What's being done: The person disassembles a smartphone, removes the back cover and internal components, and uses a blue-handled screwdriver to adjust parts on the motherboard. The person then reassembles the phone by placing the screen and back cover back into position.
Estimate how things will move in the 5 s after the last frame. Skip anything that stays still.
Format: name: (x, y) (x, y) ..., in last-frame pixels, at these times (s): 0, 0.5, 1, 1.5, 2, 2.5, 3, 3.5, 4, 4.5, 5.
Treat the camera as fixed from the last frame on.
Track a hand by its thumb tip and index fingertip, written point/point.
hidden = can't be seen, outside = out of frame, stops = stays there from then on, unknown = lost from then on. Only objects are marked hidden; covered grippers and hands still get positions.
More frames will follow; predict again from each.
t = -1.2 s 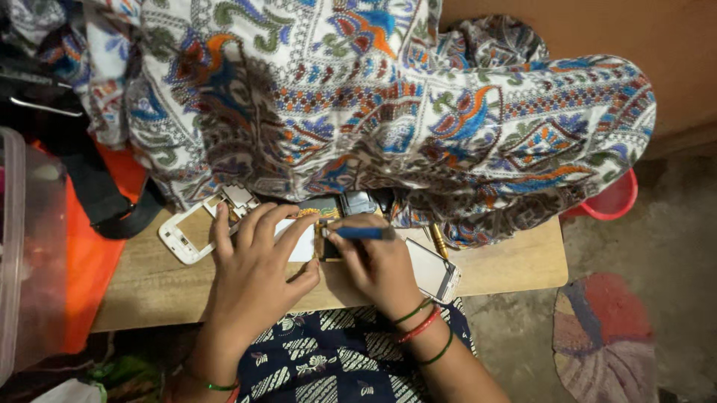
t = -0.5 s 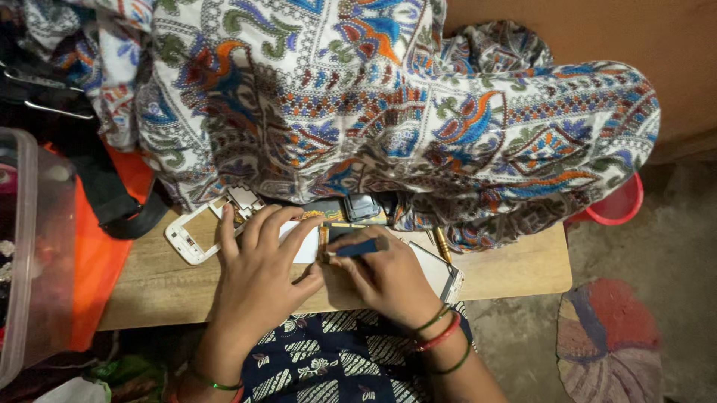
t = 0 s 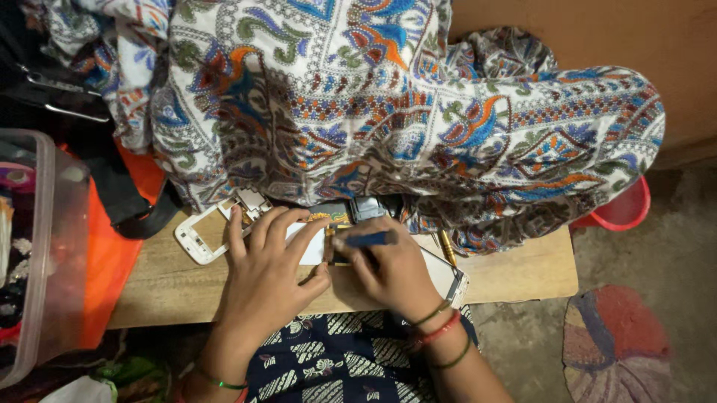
blue-handled screwdriver: (365, 240) (367, 230) (356, 246) (359, 235) (363, 233) (388, 220) (402, 211) (339, 213) (351, 216) stops
metal tweezers: hidden hidden hidden hidden hidden hidden hidden hidden hidden (430, 230) (441, 254)
left hand: (324, 267)/(321, 218) (324, 268)/(323, 218) (323, 270)/(321, 220) (323, 270)/(321, 219) (321, 266)/(317, 215) (328, 275)/(319, 226) (324, 281)/(325, 230) stops
right hand: (349, 252)/(339, 240) (351, 244)/(346, 237) (345, 262)/(337, 251) (351, 255)/(351, 242) (348, 252)/(348, 240) (366, 230)/(368, 220) (387, 221)/(386, 211) (372, 226)/(369, 206) (449, 249)/(449, 236) (431, 230)/(439, 228) (450, 265)/(449, 266)

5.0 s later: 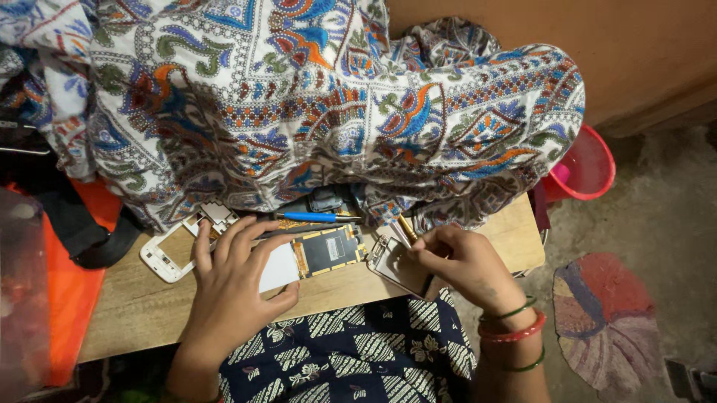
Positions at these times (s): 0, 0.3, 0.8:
metal tweezers: (408, 241) (419, 242) (394, 300)
right hand: (417, 250)/(418, 251) (452, 265)/(444, 268) (411, 309)/(407, 308)

